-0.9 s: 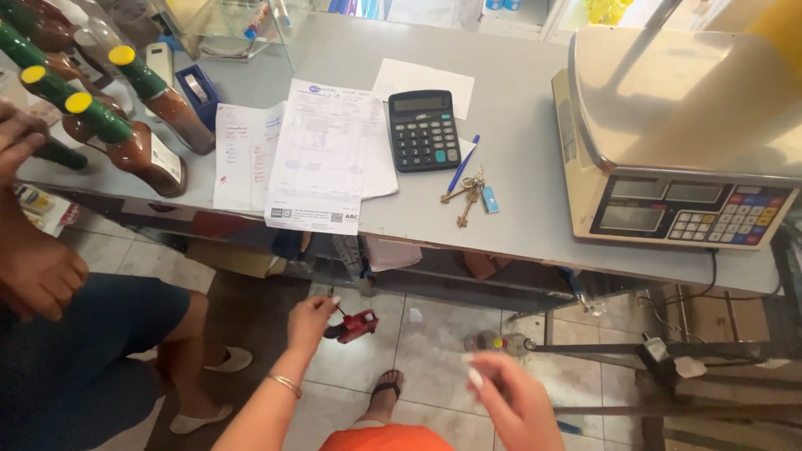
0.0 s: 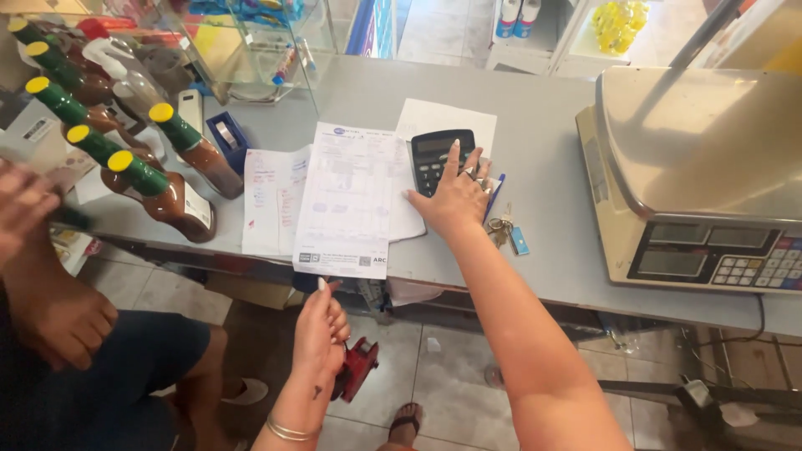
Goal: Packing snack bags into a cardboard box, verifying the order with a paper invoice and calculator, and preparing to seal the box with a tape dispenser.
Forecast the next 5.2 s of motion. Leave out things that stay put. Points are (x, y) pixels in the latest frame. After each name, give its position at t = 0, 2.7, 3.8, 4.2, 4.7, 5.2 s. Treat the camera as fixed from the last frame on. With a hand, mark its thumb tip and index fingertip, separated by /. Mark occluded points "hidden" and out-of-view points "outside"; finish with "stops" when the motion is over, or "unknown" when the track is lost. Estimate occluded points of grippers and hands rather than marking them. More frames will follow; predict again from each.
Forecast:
printed paper invoice: (347, 200) outside hidden hidden hidden hidden
red handheld label/tape dispenser: (356, 368) outside hidden hidden hidden hidden
left hand: (324, 281)/(340, 284) outside unknown

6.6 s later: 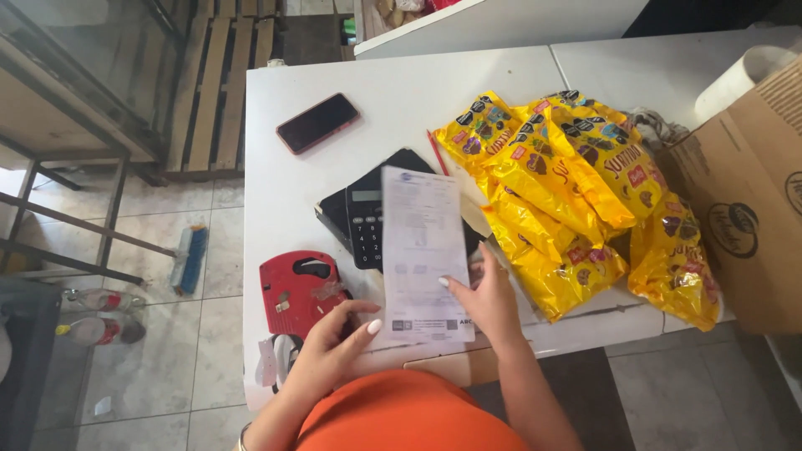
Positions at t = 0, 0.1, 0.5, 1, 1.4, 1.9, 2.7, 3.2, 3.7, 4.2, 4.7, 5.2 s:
black calculator: (371, 228) (371, 228) (371, 228) (371, 228) (371, 228) (371, 228) (371, 228) (371, 228) (376, 220) (399, 223) stops
printed paper invoice: (425, 254) (434, 256) (421, 273) (380, 282) (379, 277) (375, 263) (429, 254) (287, 326) (272, 323) (294, 307) stops
red handheld label/tape dispenser: (301, 304) (301, 304) (301, 304) (301, 304) (301, 304) (301, 304) (302, 301) (292, 346) (280, 401) stops
left hand: (374, 324)/(377, 315) (378, 319)/(375, 304) (379, 266)/(360, 237) (361, 260)/(367, 252) (357, 266)/(352, 251) (354, 270)/(352, 256) (345, 334)/(316, 291) (296, 306)/(302, 297) (285, 306)/(289, 300) (304, 304)/(307, 300) stops
right hand: (445, 282)/(482, 244) (458, 278)/(482, 251) (473, 281)/(473, 272) (454, 277)/(454, 245) (434, 260)/(447, 229) (427, 255)/(442, 228) (461, 225)/(469, 202) (396, 266)/(395, 245) (362, 251)/(395, 194) (415, 279)/(407, 259) (433, 246)/(430, 223) (431, 230)/(427, 210)

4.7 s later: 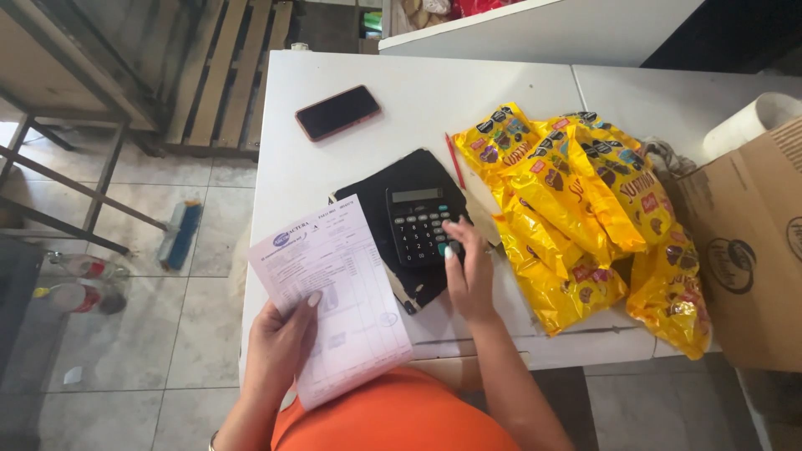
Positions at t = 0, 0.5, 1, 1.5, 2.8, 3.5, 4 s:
printed paper invoice: (333, 298) (330, 293) (335, 294) (333, 295) (358, 283) (334, 276) (330, 274)
left hand: (315, 296)/(318, 290) (316, 293)/(318, 291) (320, 293)/(323, 289) (317, 295)/(320, 290) (339, 287)/(336, 275) (318, 279)/(321, 268) (316, 280)/(318, 265)
right hand: (448, 250)/(447, 227) (446, 235)/(444, 214) (437, 267)/(423, 247) (434, 279)/(416, 261) (427, 280)/(418, 266) (435, 274)/(427, 255) (425, 271)/(413, 248)

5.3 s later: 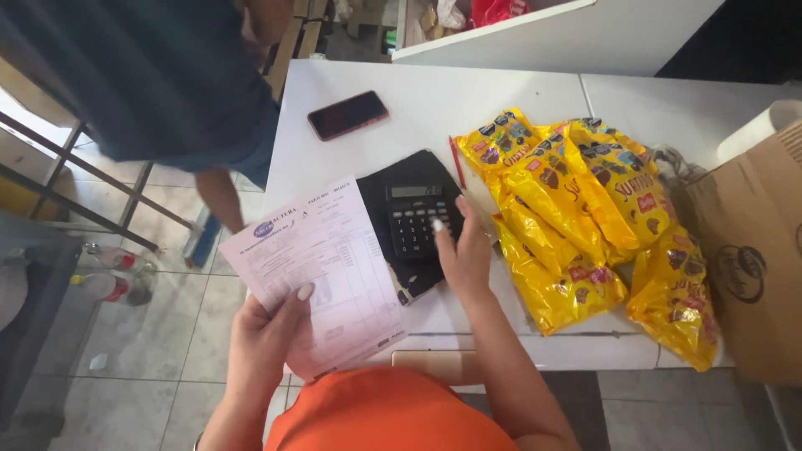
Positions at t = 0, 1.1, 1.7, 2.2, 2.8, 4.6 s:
black calculator: (417, 219) (597, 388) outside outside outside outside
printed paper invoice: (316, 277) (428, 364) (539, 428) outside (722, 361) outside
left hand: (307, 288)/(308, 273) (410, 372)/(411, 352) (529, 438)/(522, 401) outside/(727, 435) (733, 385)/(699, 359) outside
right hand: (435, 225)/(457, 199) (566, 413)/(594, 352) outside/(775, 440) (782, 448)/outside (742, 449)/(766, 391) outside

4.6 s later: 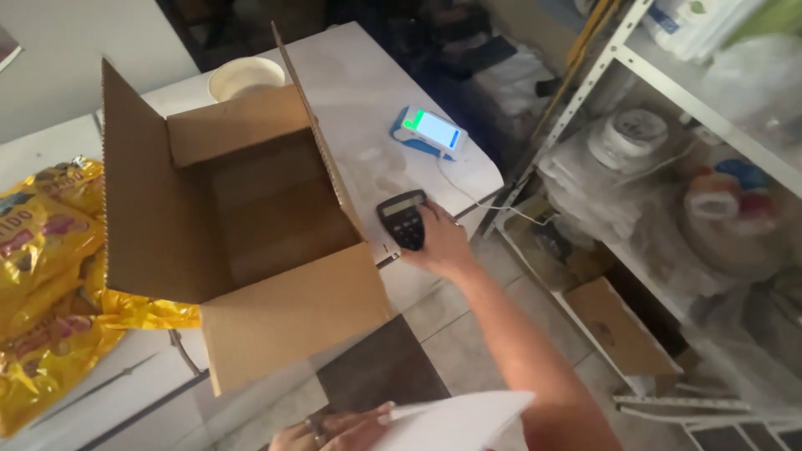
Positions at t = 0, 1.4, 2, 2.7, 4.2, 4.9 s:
black calculator: (406, 219) (433, 125) stops
printed paper invoice: (451, 421) (437, 198) (447, 188) (444, 191) (514, 251) (504, 248)
left hand: (376, 446)/(381, 416) (423, 213)/(426, 211) (437, 197)/(436, 196) (431, 201)/(429, 203) (480, 266)/(493, 264) (477, 262)/(486, 260)
right hand: (402, 252)/(416, 206) (470, 184)/(461, 165) (473, 176)/(470, 159) (472, 180)/(469, 160) (429, 219)/(417, 210) (428, 177)/(417, 161)

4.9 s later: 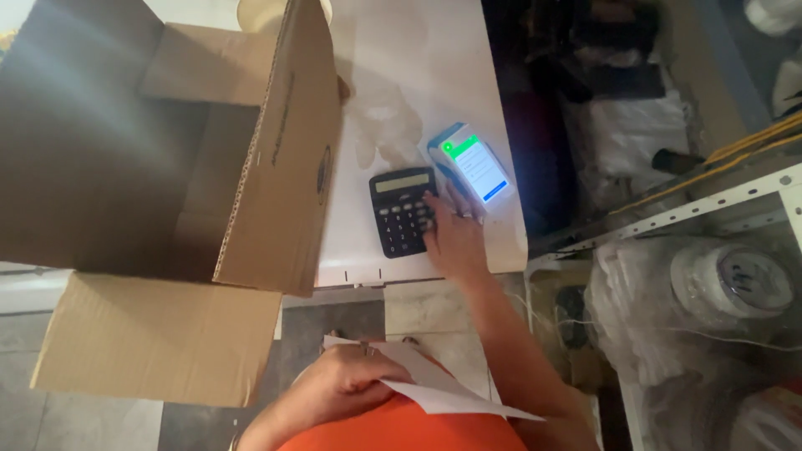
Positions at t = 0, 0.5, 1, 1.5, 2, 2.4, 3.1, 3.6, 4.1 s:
right hand: (431, 223)/(428, 197) (416, 259)/(408, 242) (409, 269)/(399, 244) (409, 267)/(399, 248) (435, 237)/(436, 226) (426, 243)/(422, 225) (426, 263)/(413, 252) (425, 254)/(411, 236) (404, 263)/(392, 247)

